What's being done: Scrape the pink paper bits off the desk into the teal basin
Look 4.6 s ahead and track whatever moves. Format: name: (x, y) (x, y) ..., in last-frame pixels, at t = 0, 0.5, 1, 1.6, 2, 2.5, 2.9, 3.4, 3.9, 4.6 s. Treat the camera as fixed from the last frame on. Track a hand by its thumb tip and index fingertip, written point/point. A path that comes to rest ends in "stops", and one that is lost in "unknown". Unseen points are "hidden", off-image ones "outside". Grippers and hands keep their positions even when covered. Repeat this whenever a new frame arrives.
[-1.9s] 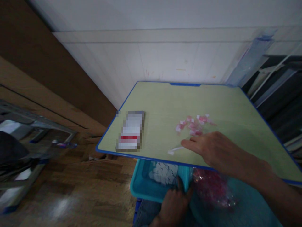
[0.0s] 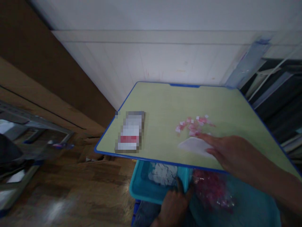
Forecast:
white paper card: (196, 146) (200, 141) (185, 131) (181, 141) (188, 139) (160, 148) (195, 156) (227, 134) (230, 137) hidden
left hand: (184, 197)/(193, 183) (182, 197)/(190, 184) (178, 197)/(189, 186) (181, 197)/(189, 187) (179, 196)/(189, 185) (181, 199)/(189, 185) (181, 199)/(189, 185) (175, 197)/(188, 183) (175, 197)/(189, 183) (179, 198)/(190, 183)
right hand: (211, 149)/(197, 144) (216, 147)/(201, 139) (202, 137)/(187, 131) (198, 144)/(185, 142) (208, 141)/(197, 143) (171, 144)/(167, 146) (206, 153)/(205, 155) (246, 135)/(232, 136) (253, 141)/(234, 141) unknown

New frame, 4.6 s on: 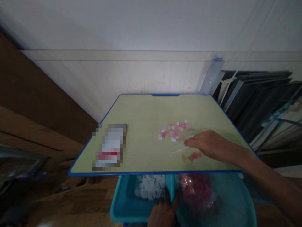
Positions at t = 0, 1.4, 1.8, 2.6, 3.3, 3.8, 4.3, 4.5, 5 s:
white paper card: hidden (199, 148) (204, 157) (200, 137) (162, 160) (176, 145) (187, 134) (191, 130) (190, 134)

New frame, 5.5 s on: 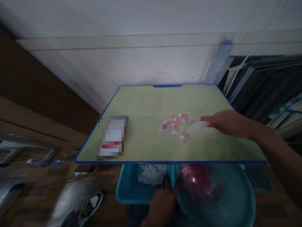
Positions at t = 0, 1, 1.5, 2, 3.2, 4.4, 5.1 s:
white paper card: (199, 127) (175, 134) (184, 135) (184, 139) (159, 146) (165, 151) (173, 150)
right hand: (207, 124)/(201, 125) (189, 131)/(178, 132) (194, 132)/(188, 136) (198, 136)/(190, 140) (172, 141)/(168, 144) (182, 156)/(167, 152) (190, 151)/(177, 151)

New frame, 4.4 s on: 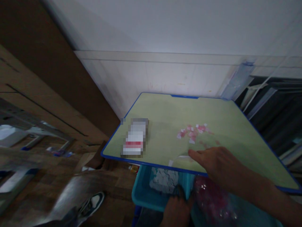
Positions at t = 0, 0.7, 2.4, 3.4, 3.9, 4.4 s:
white paper card: (185, 157) (192, 158) (210, 134) (221, 145) (218, 142) hidden
right hand: (203, 165)/(188, 159) (210, 162)/(196, 159) (223, 135)/(213, 134) (238, 142)/(226, 142) (230, 143)/(221, 143) unknown

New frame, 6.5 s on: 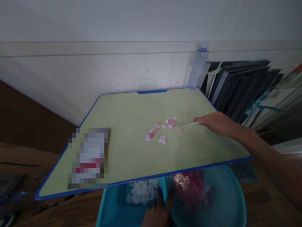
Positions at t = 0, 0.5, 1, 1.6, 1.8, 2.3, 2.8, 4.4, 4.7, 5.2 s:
white paper card: (190, 125) (203, 134) (183, 147) (200, 142) (194, 141) (196, 140) (183, 155) (175, 155) (162, 160) (171, 136)
left hand: (161, 215)/(171, 192) (162, 216)/(172, 193) (162, 215)/(171, 193) (161, 215)/(173, 191) (161, 216)/(172, 192) (161, 216)/(172, 193) (164, 214)/(174, 191) (165, 212)/(174, 192) (166, 211)/(175, 191) (167, 210)/(175, 191)
right hand: (198, 127)/(195, 126) (211, 132)/(211, 138) (195, 136)/(193, 146) (213, 137)/(205, 141) (209, 137)/(200, 141) (208, 136)/(201, 140) (192, 154)/(189, 156) (182, 147)/(182, 153) (169, 152)/(171, 156) (187, 131)/(175, 134)

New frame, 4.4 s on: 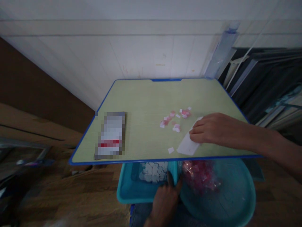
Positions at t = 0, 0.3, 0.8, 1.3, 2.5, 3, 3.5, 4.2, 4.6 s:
white paper card: (190, 143) (176, 146) (187, 125) (185, 132) (186, 142) (194, 141) (184, 130) (171, 153) (170, 156)
right hand: (198, 136)/(198, 141) (184, 139)/(186, 143) (204, 121)/(192, 122) (203, 129)/(192, 131) (204, 139)/(194, 142) (208, 138)/(199, 141) (195, 131)/(183, 121) (179, 154)/(167, 139) (181, 156)/(165, 142)

